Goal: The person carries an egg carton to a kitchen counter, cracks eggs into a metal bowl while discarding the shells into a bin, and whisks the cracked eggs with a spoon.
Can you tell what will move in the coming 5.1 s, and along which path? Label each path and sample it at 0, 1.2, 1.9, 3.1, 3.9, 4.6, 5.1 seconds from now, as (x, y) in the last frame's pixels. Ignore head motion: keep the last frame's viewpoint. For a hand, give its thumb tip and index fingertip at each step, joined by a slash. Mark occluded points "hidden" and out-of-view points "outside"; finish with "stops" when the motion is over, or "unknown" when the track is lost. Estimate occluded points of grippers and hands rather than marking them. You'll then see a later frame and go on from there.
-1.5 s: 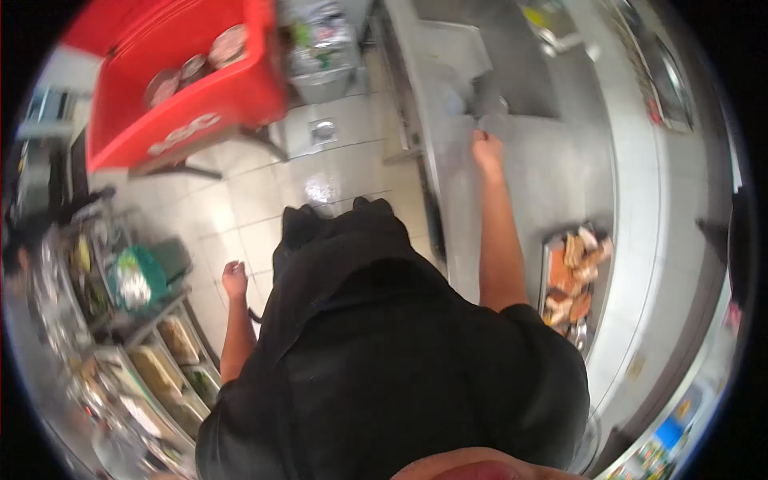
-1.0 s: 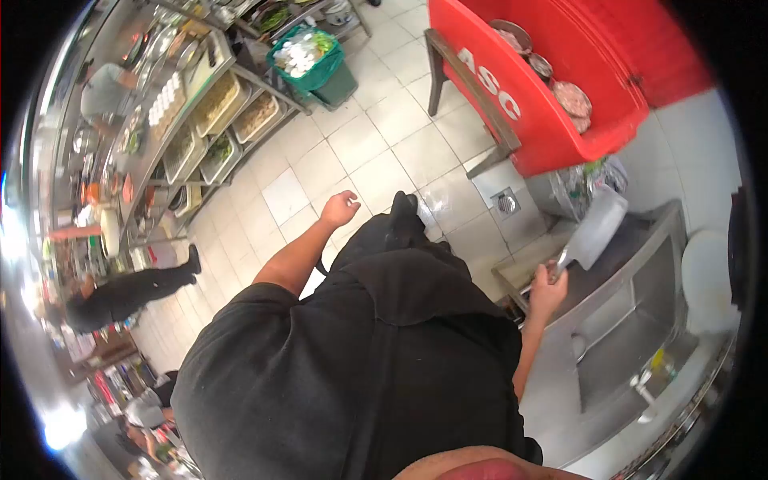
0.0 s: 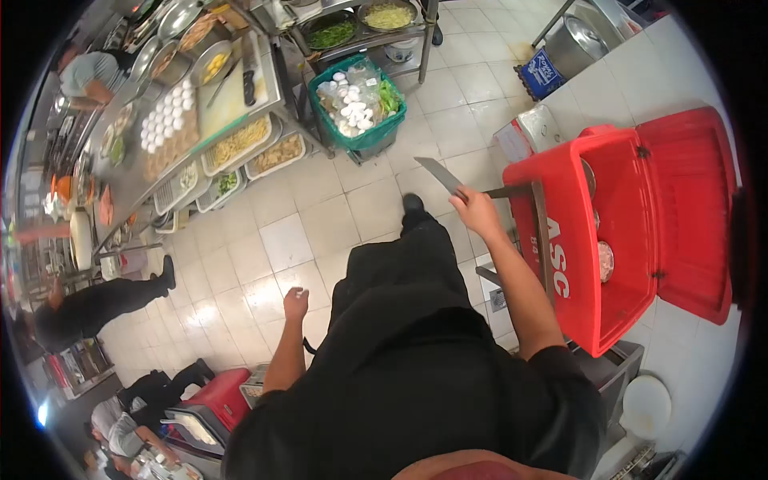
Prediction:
cleaver with red handle: (442, 176) hidden hidden (361, 112) (387, 117) (409, 101) (412, 142)
white egg: (299, 292) hidden hidden hidden hidden (308, 268) (274, 256)
left hand: (306, 291)/(302, 291) (300, 259)/(298, 261) (314, 241)/(310, 242) (343, 270)/(341, 273) (331, 264)/(328, 266) (314, 258)/(312, 261) (281, 249)/(279, 250)
right hand: (455, 198)/(459, 191) (382, 104)/(387, 105) (385, 99)/(389, 100) (368, 116)/(366, 118) (385, 114)/(389, 114) (417, 106)/(421, 97) (418, 162)/(422, 151)

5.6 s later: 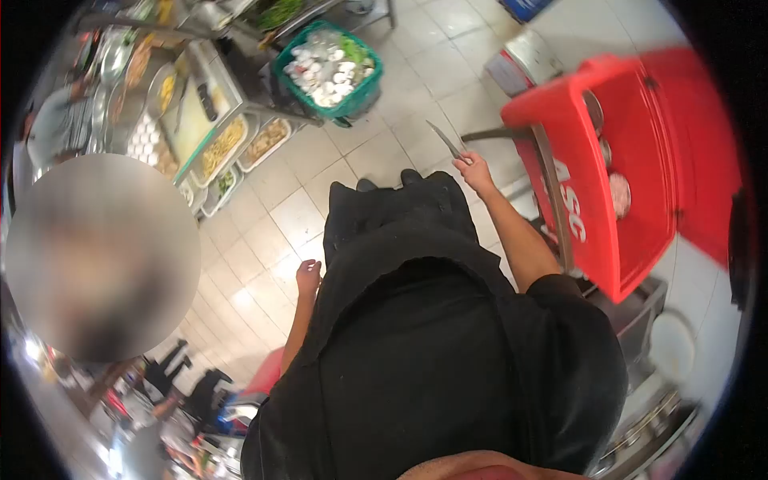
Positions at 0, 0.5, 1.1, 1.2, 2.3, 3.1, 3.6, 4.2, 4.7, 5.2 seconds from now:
cleaver with red handle: (446, 140) (518, 213) (575, 353) (573, 387) (542, 437) hidden hidden hidden hidden hidden
white egg: (293, 216) (297, 180) hidden hidden hidden (475, 321) (450, 288) (463, 170) (293, 96) (306, 118)
left hand: (318, 261)/(312, 259) (310, 177)/(307, 173) (354, 214)/(351, 208) (358, 200)/(354, 198) (430, 239)/(428, 232) (485, 298)/(485, 302) (419, 274)/(422, 267) (301, 249)/(307, 246) (227, 256)/(228, 251) (181, 236)/(177, 232)
right hand: (453, 160)/(460, 153) (518, 274)/(513, 260) (559, 369)/(559, 367) (555, 395)/(554, 396) (551, 460)/(548, 464) (469, 340)/(486, 326) (453, 289)/(456, 275) (466, 167)/(469, 159) (288, 93)/(297, 84) (295, 111)/(307, 98)

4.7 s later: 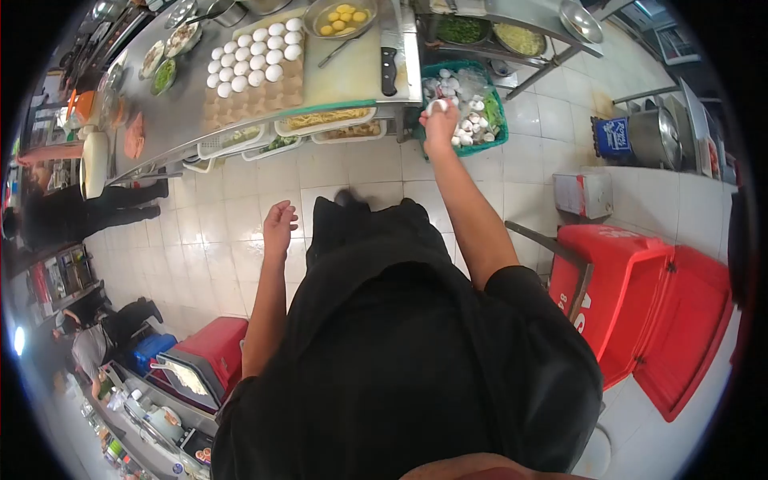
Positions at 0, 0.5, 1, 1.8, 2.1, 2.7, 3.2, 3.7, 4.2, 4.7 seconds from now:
white egg: (437, 108) (437, 133) (385, 46) hidden hidden hidden hidden hidden hidden hidden
white egg: (274, 73) (274, 73) (274, 73) (274, 73) (297, 99) (476, 100) (481, 138) (404, 9) (474, 1) hidden
white egg: (224, 90) (224, 90) (224, 90) (239, 110) (230, 110) (241, 103) (246, 101) (239, 103) (228, 114) (260, 108)
white egg: (239, 84) (239, 84) (239, 84) (239, 84) (239, 84) (254, 89) (257, 90) (253, 90) (234, 91) (275, 84)
left hand: (291, 207)/(291, 202) (246, 159)/(242, 153) (250, 135)/(243, 121) (263, 124)/(256, 111) (245, 118)/(247, 107) (276, 108)/(267, 93) (274, 106)/(267, 93) (272, 102)/(266, 91) (250, 105)/(249, 97) (286, 101)/(288, 88)
right hand: (438, 104)/(444, 101) (436, 123)/(446, 117) (375, 46)/(392, 37) (461, 82)/(481, 69) (320, 116)/(310, 95) (496, 110)/(502, 104) (498, 140)/(496, 139) (403, 11)/(427, 8) (473, 4)/(493, 5) (374, 88)/(389, 64)

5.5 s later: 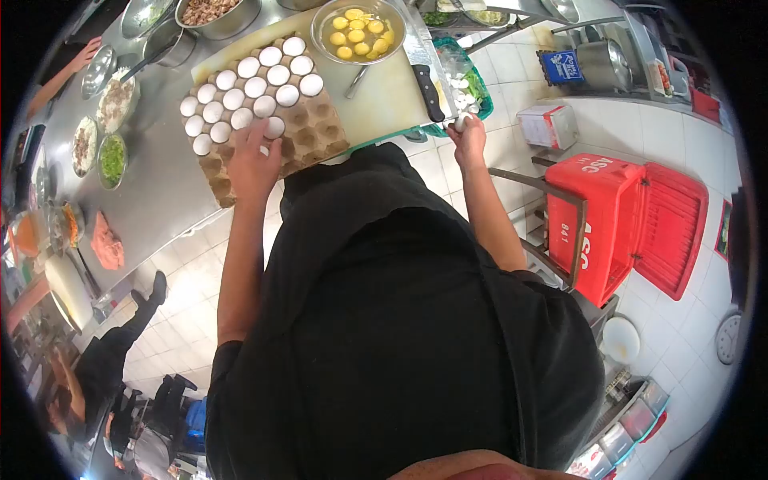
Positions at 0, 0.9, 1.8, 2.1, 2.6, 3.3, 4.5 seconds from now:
white egg: (264, 150) (270, 142) (269, 153) (303, 139) (265, 162) stops
white egg: (463, 121) (430, 6) hidden hidden hidden hidden hidden
white egg: (274, 127) (268, 124) (282, 125) (329, 111) (527, 148) (479, 112) outside
left hand: (279, 141)/(267, 121) (280, 134)/(269, 118) (275, 130)/(273, 120) (317, 116)/(316, 104) (263, 137)/(265, 126) stops
right hand: (467, 117)/(465, 113) (416, 4)/outside (354, 102)/(357, 64) (319, 127)/(312, 102) (533, 146)/(529, 143) (473, 107)/(481, 101) outside

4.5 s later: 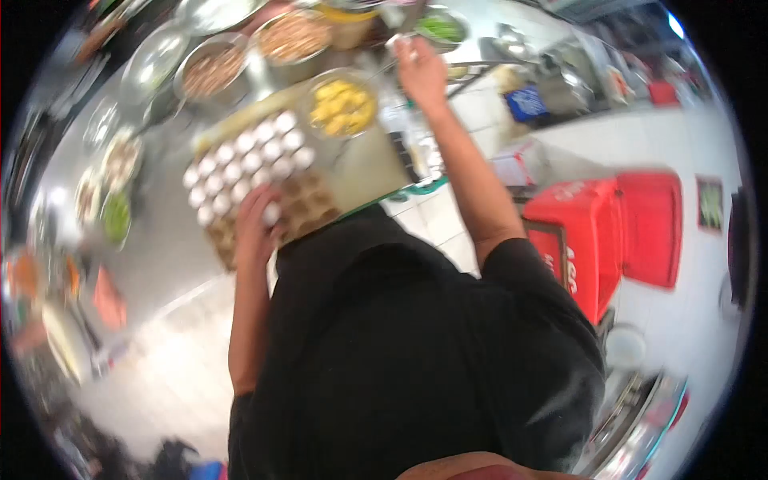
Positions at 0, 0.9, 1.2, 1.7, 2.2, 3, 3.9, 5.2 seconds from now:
white egg: (271, 214) (337, 172) (449, 159) (502, 183) (425, 178) (428, 86) (407, 34) hidden
metal spoon: (341, 151) (341, 151) (341, 151) (341, 151) (341, 151) (341, 151) (341, 151) (363, 142)
left hand: (267, 196)/(269, 187) (303, 165)/(308, 156) (270, 192)/(266, 179) (249, 213)/(243, 197) (248, 214)/(242, 197) (281, 196)/(272, 182) (273, 199)/(266, 186) (269, 204)/(261, 192)
right hand: (395, 46)/(403, 52) (337, 187)/(332, 160) (446, 164)/(448, 150) (507, 181)/(510, 179) (432, 173)/(432, 168) (417, 88)/(422, 77) (391, 33)/(395, 29) (369, 164)/(376, 156)

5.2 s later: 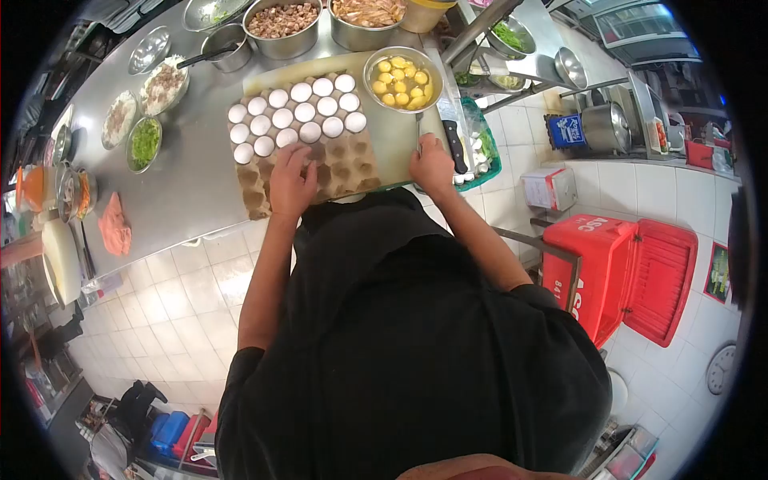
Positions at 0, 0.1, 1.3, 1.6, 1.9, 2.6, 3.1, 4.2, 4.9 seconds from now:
metal spoon: (419, 125) (417, 126) (426, 95) (417, 95) (421, 73) (426, 85) (426, 75) (420, 71) (420, 70)
right hand: (415, 150)/(423, 144) (416, 153)/(426, 144) (453, 103)/(457, 97) (447, 100)/(447, 94) (446, 97)/(446, 92) (448, 102)/(444, 98) (443, 96)/(444, 94) (447, 90)/(446, 89) (444, 91)/(444, 87)

